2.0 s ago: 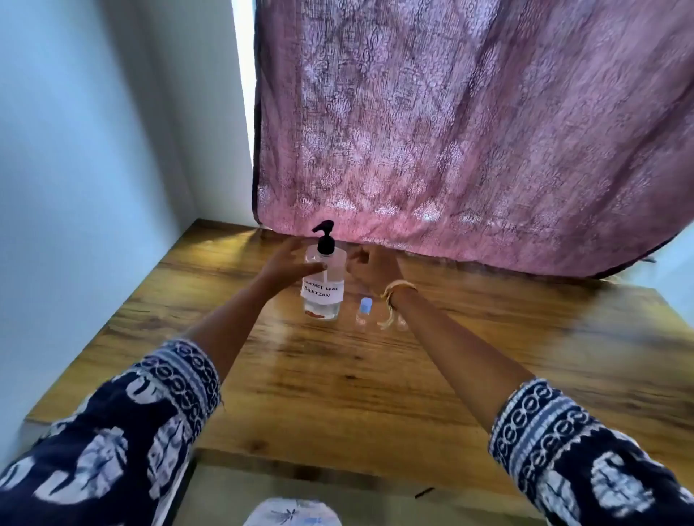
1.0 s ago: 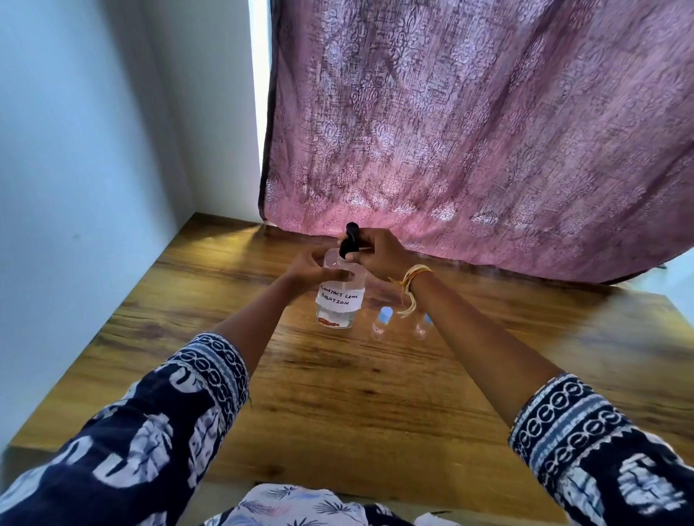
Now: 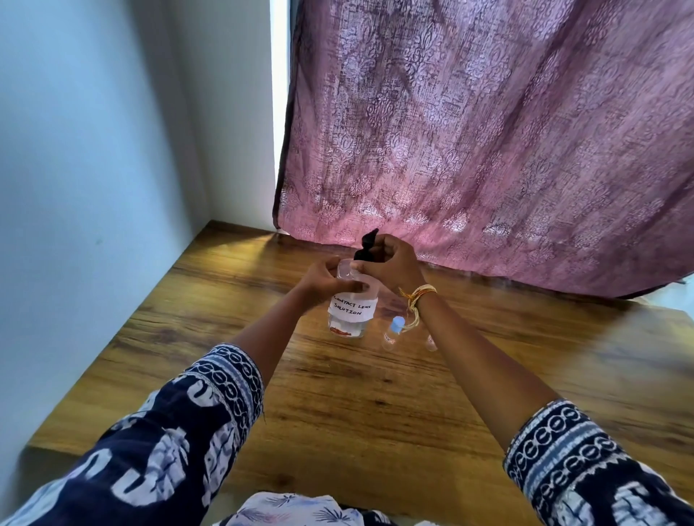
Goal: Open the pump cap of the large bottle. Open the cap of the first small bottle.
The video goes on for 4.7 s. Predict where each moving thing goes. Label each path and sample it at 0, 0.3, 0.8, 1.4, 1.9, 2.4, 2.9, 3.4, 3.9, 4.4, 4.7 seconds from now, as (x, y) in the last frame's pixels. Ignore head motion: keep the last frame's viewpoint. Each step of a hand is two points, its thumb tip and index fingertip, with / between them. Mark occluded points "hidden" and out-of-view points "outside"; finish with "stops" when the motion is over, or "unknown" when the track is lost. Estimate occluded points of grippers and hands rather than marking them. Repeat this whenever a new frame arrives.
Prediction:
black pump cap with tube: (368, 247) (366, 247) (364, 249) (364, 249) (389, 216) (437, 199) (465, 183) (475, 167) (496, 229) (433, 271) (403, 291)
right hand: (353, 268)/(364, 248) (354, 268)/(360, 246) (352, 270)/(359, 248) (347, 270)/(360, 243) (373, 236)/(376, 219) (420, 209)/(424, 197) (445, 196)/(450, 177) (449, 178)/(456, 165) (482, 221)/(479, 229) (421, 260)/(427, 271) (399, 289)/(400, 294)

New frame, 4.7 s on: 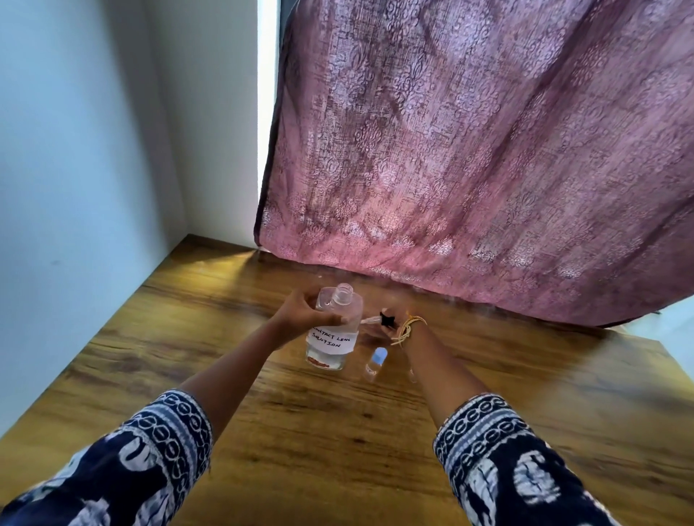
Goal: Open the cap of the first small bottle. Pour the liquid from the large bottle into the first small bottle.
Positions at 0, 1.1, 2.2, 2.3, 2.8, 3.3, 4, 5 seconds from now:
black pump cap with tube: (387, 320) (388, 355) stops
small clear bottle: (373, 368) (373, 366) (329, 400) (329, 401) (329, 375) (336, 360) (341, 356) (317, 377)
small blue cap: (380, 355) (381, 352) (342, 384) (343, 383) (343, 360) (345, 345) (361, 330) (371, 388)
left hand: (343, 324)/(343, 305) (316, 372)/(300, 341) (331, 415)/(324, 400) (330, 415)/(324, 406) (332, 389)/(334, 383) (341, 377)/(340, 359) (341, 374)/(343, 359) (319, 397)/(316, 374)
right hand: (383, 314)/(384, 319) (370, 361)/(373, 355) (326, 382)/(343, 388) (325, 381)/(342, 389) (331, 368)/(331, 344) (342, 339)/(343, 324) (362, 330)/(362, 319) (354, 385)/(372, 357)

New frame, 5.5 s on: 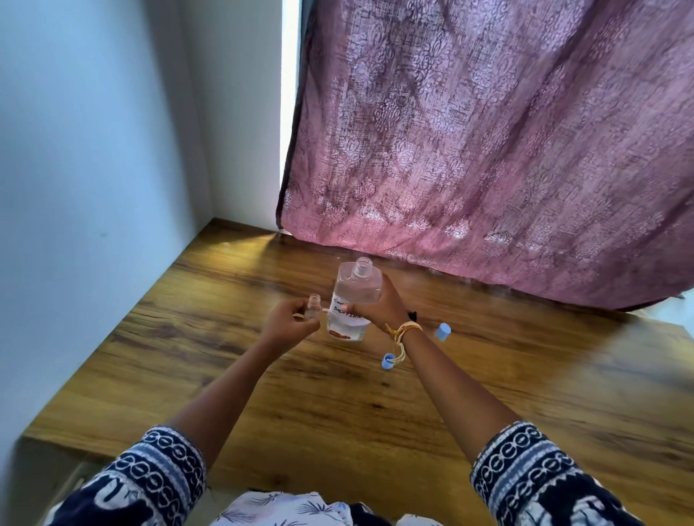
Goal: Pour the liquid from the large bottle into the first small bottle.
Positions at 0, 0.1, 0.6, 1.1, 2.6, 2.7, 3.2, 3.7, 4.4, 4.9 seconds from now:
large clear labeled bottle: (355, 300) (353, 302) (349, 302) (373, 285) (391, 198) (392, 198) (390, 193) stops
small clear bottle: (312, 308) (311, 307) (312, 294) (330, 260) (344, 227) stops
left hand: (323, 321)/(322, 317) (320, 319)/(320, 316) (320, 306)/(318, 305) (337, 264)/(341, 257) (345, 226)/(347, 215) (347, 226)/(348, 215) stops
right hand: (343, 306)/(355, 281) (336, 306)/(353, 285) (340, 302)/(353, 289) (372, 275)/(376, 258) (378, 221)/(375, 174) (381, 222)/(374, 173) (380, 220)/(372, 170) (379, 215)/(374, 169) (376, 207)/(375, 168) (377, 207)/(377, 166)

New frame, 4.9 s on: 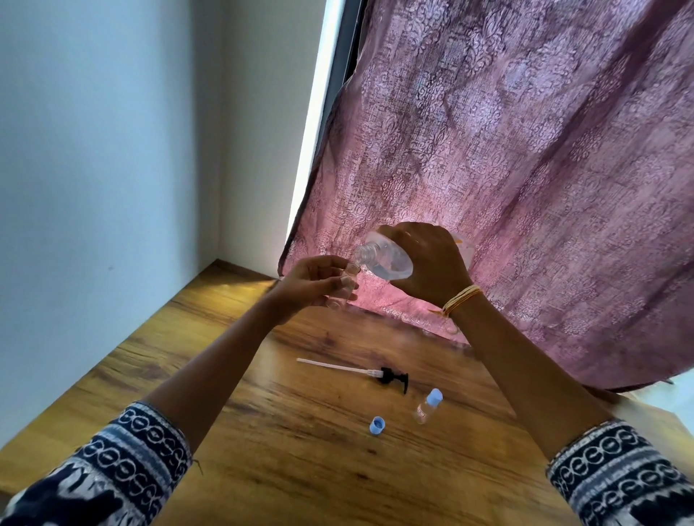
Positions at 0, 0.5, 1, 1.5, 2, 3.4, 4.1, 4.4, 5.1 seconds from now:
large clear labeled bottle: (396, 257) (395, 257) (397, 257) (396, 258) (396, 258) (399, 257) (385, 273) (383, 297) (358, 348)
small clear bottle: (347, 283) (346, 283) (347, 286) (346, 287) (347, 287) (348, 287) (342, 292) (335, 306) (320, 337)
left hand: (347, 280)/(354, 269) (348, 280)/(354, 269) (349, 282)/(356, 270) (348, 283)/(355, 270) (349, 282)/(354, 270) (350, 284)/(356, 272) (345, 288)/(350, 277) (338, 306)/(343, 294) (324, 339)/(329, 324)
right hand: (379, 268)/(382, 231) (378, 267)/(382, 230) (381, 267)/(384, 232) (379, 267)/(384, 232) (380, 267)/(384, 233) (383, 265)/(386, 230) (368, 285)/(375, 246) (364, 303)/(384, 267) (353, 351)/(354, 324)

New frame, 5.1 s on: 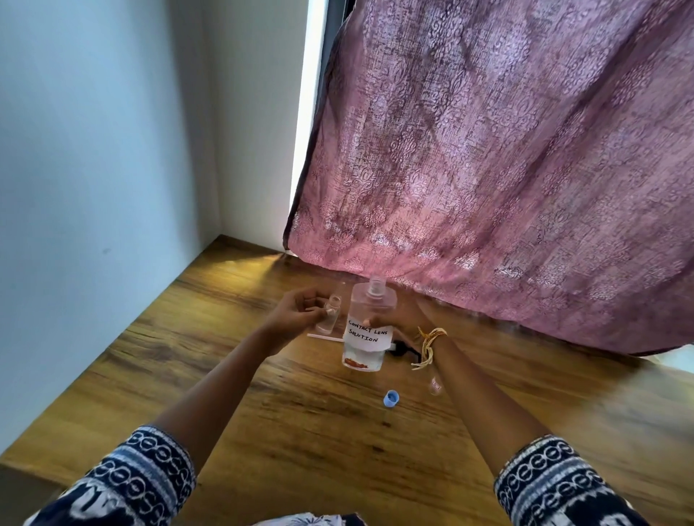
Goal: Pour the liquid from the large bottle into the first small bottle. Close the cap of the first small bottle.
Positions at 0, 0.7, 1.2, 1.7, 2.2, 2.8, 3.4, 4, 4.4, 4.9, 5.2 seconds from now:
small clear bottle: (329, 314) (326, 333) (330, 379) (330, 397) (328, 400) stops
small blue cap: (390, 399) (390, 399) (390, 399) (392, 405) (357, 406) (335, 390) (333, 395) (331, 399) (331, 400) (332, 400) (333, 390)
left hand: (333, 316)/(338, 301) (332, 338)/(335, 324) (338, 383)/(342, 366) (333, 401)/(341, 384) (328, 405)/(334, 386) (327, 408)/(332, 392) (333, 407)/(324, 400) (329, 406)/(325, 403) (331, 407)/(334, 396) (331, 408)/(335, 394) (330, 406)/(336, 391)
right hand: (364, 327)/(365, 299) (363, 344)/(366, 308) (394, 371)/(404, 352) (389, 413)/(384, 397) (350, 409)/(350, 390) (344, 392)/(327, 379) (317, 381)/(348, 376) (323, 384)/(353, 388) (328, 387)/(346, 384) (328, 392)/(336, 380) (342, 390)/(337, 378)

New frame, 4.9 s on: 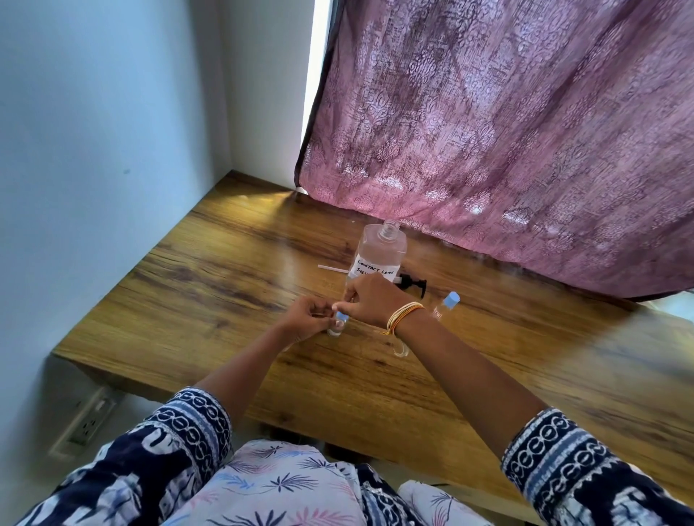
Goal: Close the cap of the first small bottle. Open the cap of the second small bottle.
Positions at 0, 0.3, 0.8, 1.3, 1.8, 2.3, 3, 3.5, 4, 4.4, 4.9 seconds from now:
small clear bottle: (337, 326) (336, 325) (335, 320) (321, 304) stops
small blue cap: (342, 316) (343, 308) (339, 304) (326, 289) stops
small clear bottle: (440, 311) (440, 311) (440, 311) (440, 311) (440, 311) (440, 311) (444, 310) (420, 308) (399, 310) (386, 314) (385, 313)
small blue cap: (451, 299) (451, 299) (451, 299) (451, 299) (451, 299) (451, 299) (452, 299) (435, 296) (411, 296) (398, 298) (397, 296)
left hand: (340, 325)/(344, 314) (339, 324)/(345, 312) (332, 319)/(335, 304) (318, 313)/(321, 289) (332, 314)/(321, 280) (376, 293)/(367, 281) (435, 317)/(431, 292) (425, 322)/(420, 297) (413, 324)/(403, 314) (396, 322)/(385, 318) (392, 324)/(387, 316)
right hand: (338, 309)/(346, 301) (351, 309)/(346, 300) (352, 315)/(349, 297) (362, 318)/(358, 307) (375, 319)/(371, 319) (410, 323)/(412, 332) (444, 301)/(456, 292) (427, 298)/(431, 294) (405, 285)/(415, 303) (396, 283)/(400, 306) (390, 282)/(392, 293)

